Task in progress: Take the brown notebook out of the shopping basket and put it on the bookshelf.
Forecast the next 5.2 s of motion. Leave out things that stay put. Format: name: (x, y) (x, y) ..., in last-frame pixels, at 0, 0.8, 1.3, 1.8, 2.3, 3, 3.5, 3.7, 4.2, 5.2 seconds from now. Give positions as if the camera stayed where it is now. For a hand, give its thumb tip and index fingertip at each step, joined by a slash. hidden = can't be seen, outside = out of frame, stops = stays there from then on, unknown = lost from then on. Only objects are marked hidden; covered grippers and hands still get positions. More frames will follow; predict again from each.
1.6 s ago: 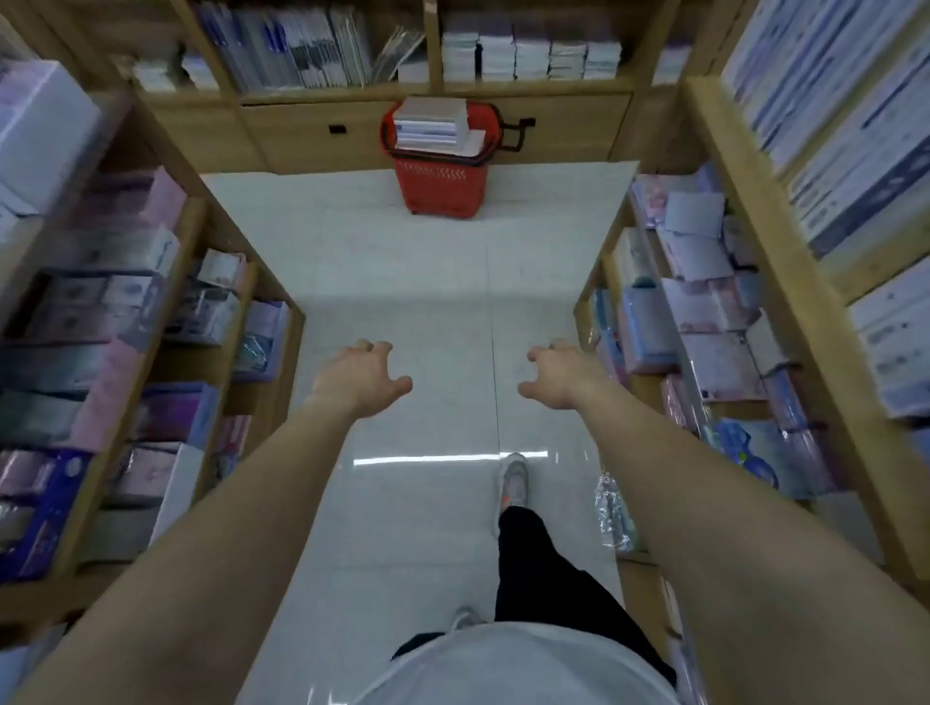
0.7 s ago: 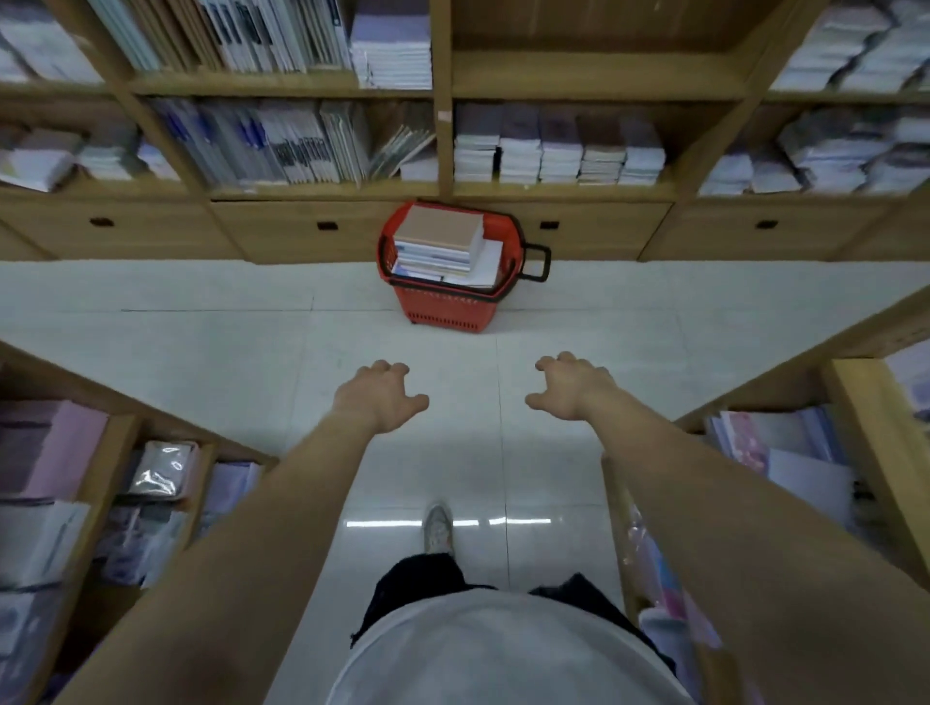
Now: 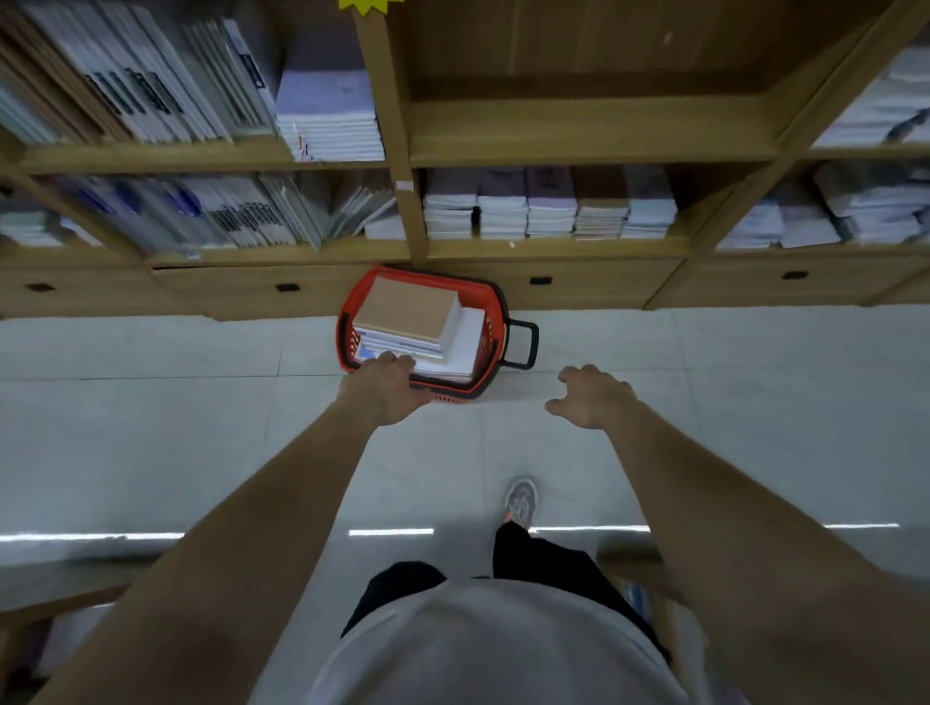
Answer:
stack of brown notebooks: (407, 310) (407, 310) (407, 310) (407, 310) (406, 310) (428, 317) (431, 315) (427, 315) (446, 320) (448, 255)
left hand: (429, 392)/(409, 367) (426, 258)/(404, 252) (412, 241)/(386, 247) (417, 276)/(396, 303) (414, 318)/(400, 337) (442, 332)/(420, 344) (431, 315)/(420, 348) (428, 316)/(416, 347) (449, 322)/(437, 348) (448, 256)/(425, 270)
right hand: (547, 404)/(562, 377) (508, 229)/(516, 221) (460, 200)/(463, 197) (447, 228)/(439, 227) (424, 300)/(422, 284) (448, 310)/(445, 294) (442, 308)/(448, 299) (440, 308)/(446, 307) (459, 316)/(461, 310) (460, 251)/(464, 247)

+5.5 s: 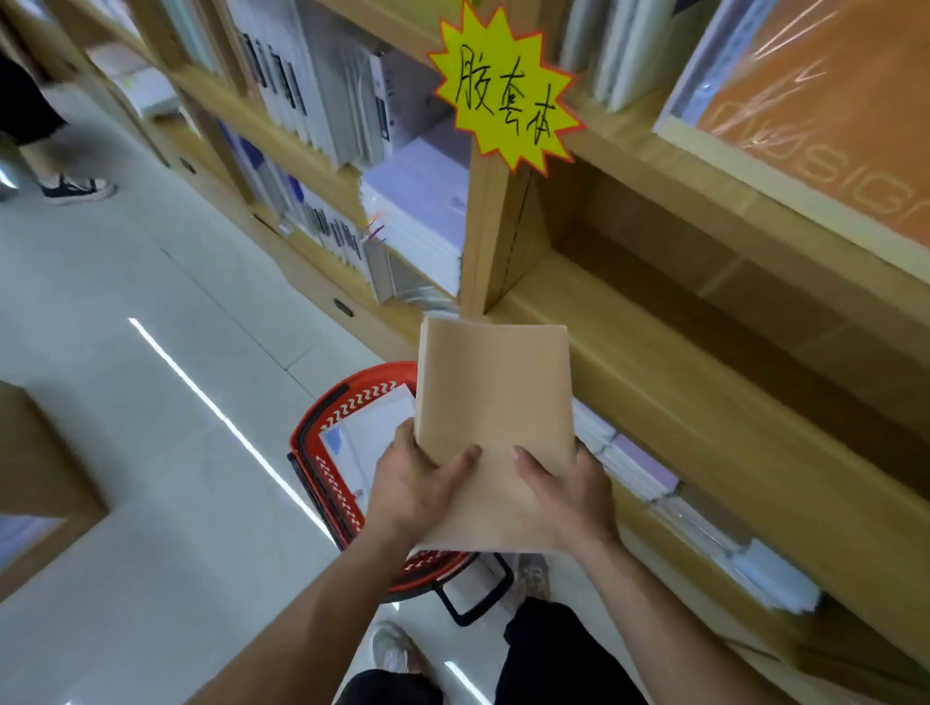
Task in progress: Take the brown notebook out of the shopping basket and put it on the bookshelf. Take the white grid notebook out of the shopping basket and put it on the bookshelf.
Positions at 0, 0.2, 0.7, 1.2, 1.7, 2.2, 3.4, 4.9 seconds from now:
stack of brown notebooks: (494, 429) (551, 385) (573, 358) (562, 306) (566, 289) (575, 272) hidden (547, 280)
stack of white grid notebooks: (378, 439) (378, 439) (378, 439) (378, 439) (378, 439) (378, 439) (378, 456) (387, 458)
left hand: (475, 444)/(430, 420) (527, 397)/(485, 371) (535, 376)/(511, 371) (509, 344)/(479, 331) (538, 361)/(501, 323) (532, 344)/(508, 300) (383, 484)/(366, 488) (392, 482)/(363, 468)
right hand: (515, 450)/(537, 445) (567, 413)/(589, 414) (593, 393)/(609, 388) (585, 342)/(613, 340) (559, 328)/(615, 318) (569, 318)/(628, 313) (412, 477)/(433, 442) (423, 465)/(441, 447)

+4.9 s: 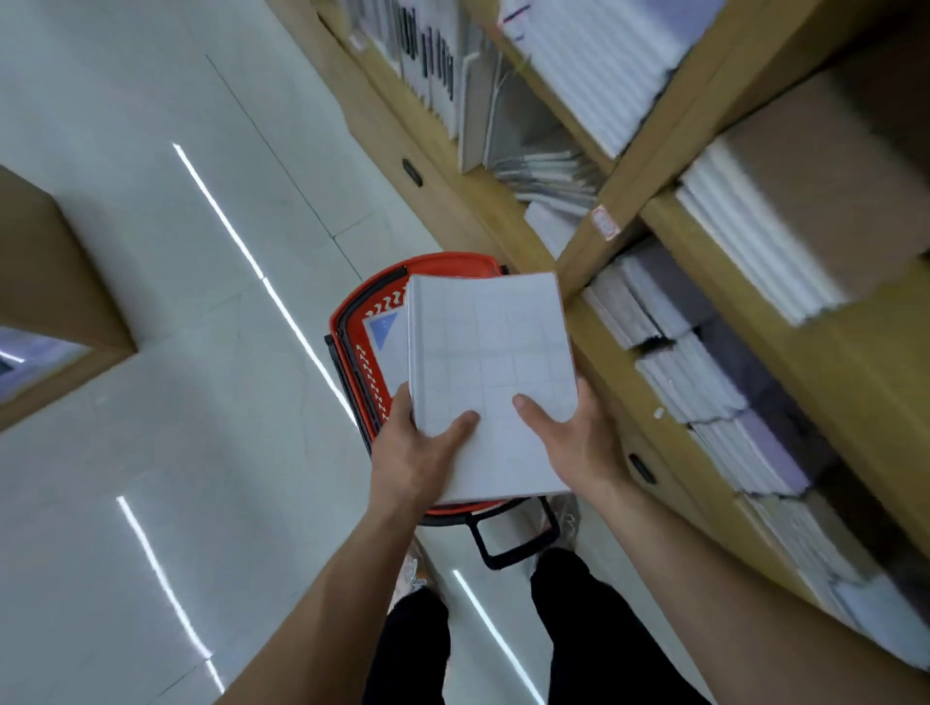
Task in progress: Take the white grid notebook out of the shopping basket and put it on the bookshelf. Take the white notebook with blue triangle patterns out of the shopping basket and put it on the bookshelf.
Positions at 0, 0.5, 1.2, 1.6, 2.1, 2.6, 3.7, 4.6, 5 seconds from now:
stack of white grid notebooks: (493, 385) (704, 375) (923, 326) (853, 272) (804, 228) (782, 196) (793, 175) stops
stack of white notebooks with blue triangle: (388, 342) (388, 342) (388, 342) (388, 342) (388, 342) (388, 342) (388, 342) (388, 342) (434, 337)
left hand: (472, 410)/(435, 382) (730, 444)/(654, 348) outside outside/(853, 189) (873, 135)/(774, 158) (865, 184)/(764, 222) (558, 365)/(506, 327) (416, 362)/(391, 337) (439, 332)/(410, 292)
right hand: (518, 399)/(542, 378) (833, 448)/(876, 423) outside outside outside (929, 187)/outside (643, 392)/(694, 355) (461, 373)/(478, 342) (462, 368)/(475, 340)

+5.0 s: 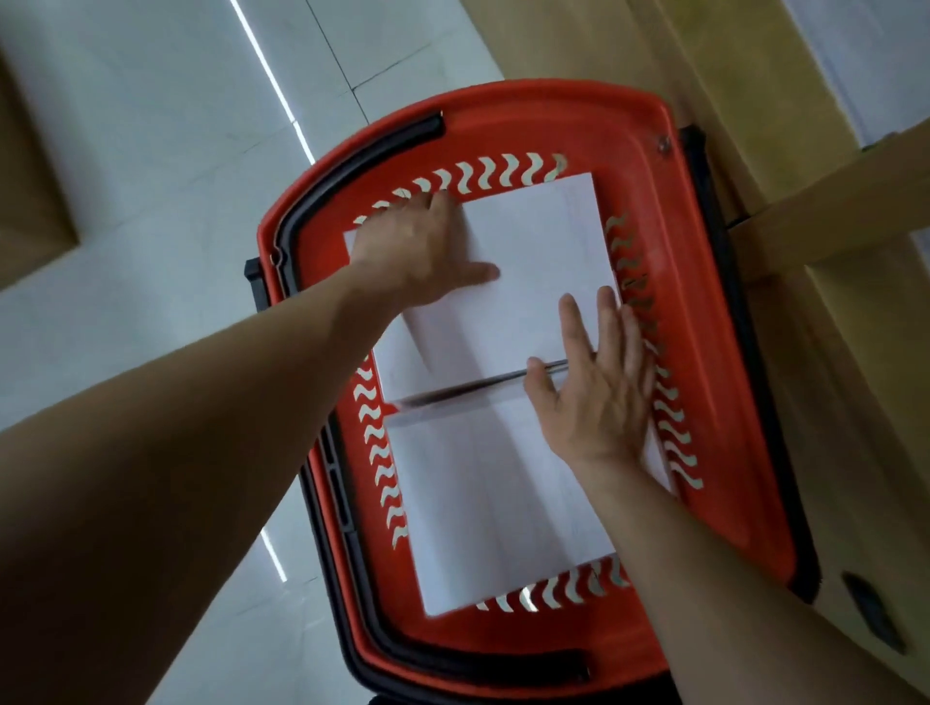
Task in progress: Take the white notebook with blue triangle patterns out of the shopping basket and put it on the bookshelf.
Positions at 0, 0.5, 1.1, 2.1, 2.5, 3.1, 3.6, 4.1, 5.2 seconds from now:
stack of white notebooks with blue triangle: (487, 286) (490, 283) (490, 278) hidden outside hidden hidden hidden hidden
left hand: (500, 275)/(453, 177) (492, 281)/(448, 188) (458, 276)/(460, 200) (8, 435)/outside (158, 511)/(116, 472) outside unknown
right hand: (538, 359)/(576, 301) (540, 361)/(576, 299) (538, 360)/(573, 301) (291, 391)/(358, 346) (244, 471)/(345, 377) unknown

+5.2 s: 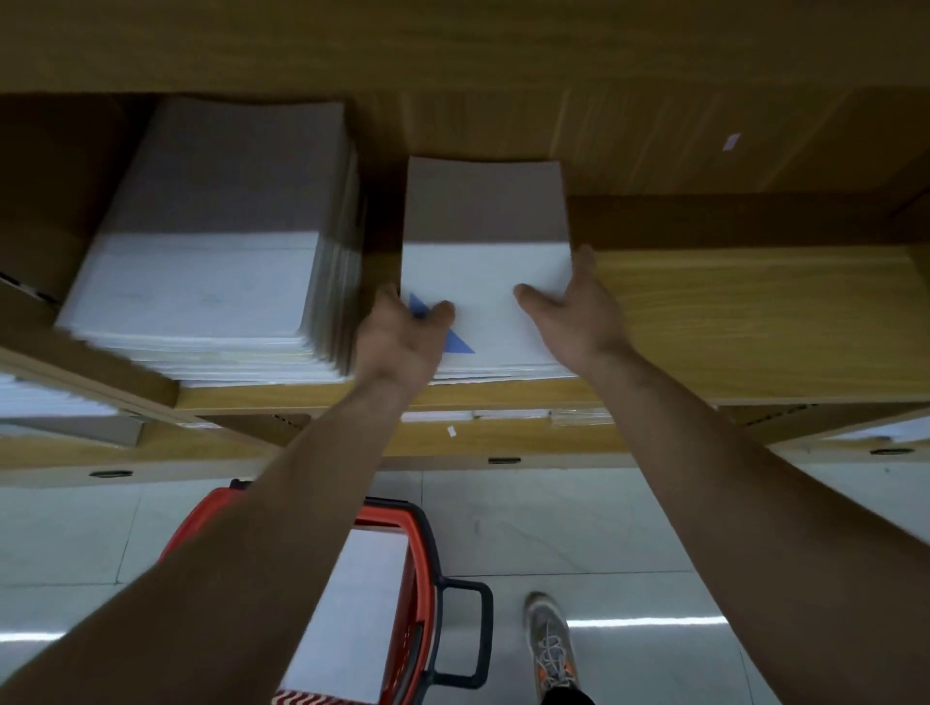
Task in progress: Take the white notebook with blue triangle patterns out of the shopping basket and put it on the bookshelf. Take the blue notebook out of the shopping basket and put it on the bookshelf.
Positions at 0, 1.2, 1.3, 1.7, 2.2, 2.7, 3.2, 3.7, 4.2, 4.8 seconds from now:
stack of blue notebooks with gray spine: (267, 581) (267, 581) (267, 581) (267, 581) (267, 581) (282, 581) (288, 580) (272, 582) (221, 599) (338, 603)
left hand: (452, 301)/(424, 300) (455, 346)/(421, 321) (436, 334)/(421, 327) (370, 485)/(364, 447) (202, 674)/(193, 643) (255, 581)/(232, 567) (270, 572)/(246, 559) (256, 591)/(238, 568) (202, 612)/(177, 578) (307, 612)/(294, 583)
right hand: (518, 283)/(569, 247) (539, 339)/(564, 310) (555, 324)/(565, 310) (509, 469)/(561, 422) (298, 650)/(337, 592) (301, 593)/(327, 546) (306, 584)/(329, 542) (307, 586)/(331, 543) (276, 594)/(320, 548) (340, 609)/(383, 584)

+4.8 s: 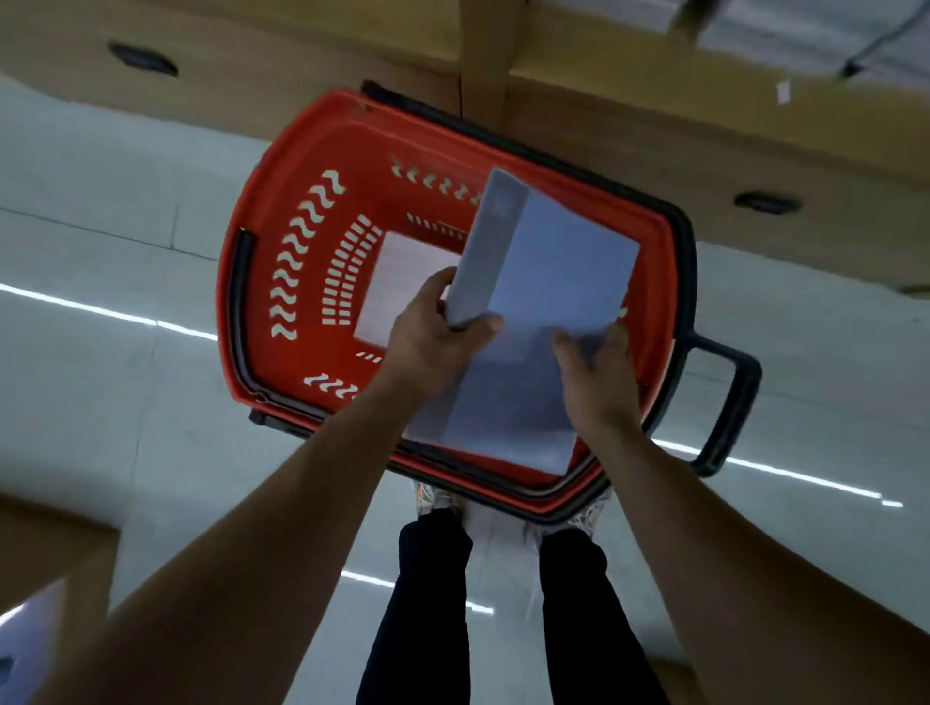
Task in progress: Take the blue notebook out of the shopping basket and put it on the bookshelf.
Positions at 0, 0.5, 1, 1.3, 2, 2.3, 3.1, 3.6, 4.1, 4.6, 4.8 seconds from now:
stack of blue notebooks with gray spine: (523, 323) (505, 314) (498, 322) (494, 327) (587, 335) outside hidden hidden hidden hidden hidden
left hand: (498, 316)/(466, 274) (488, 303)/(451, 282) (478, 311)/(454, 299) (470, 316)/(442, 303) (533, 329)/(478, 274) unknown
right hand: (554, 325)/(591, 316) (524, 322)/(576, 302) (539, 314)/(576, 321) (529, 327)/(579, 313) (636, 325)/(673, 279) unknown

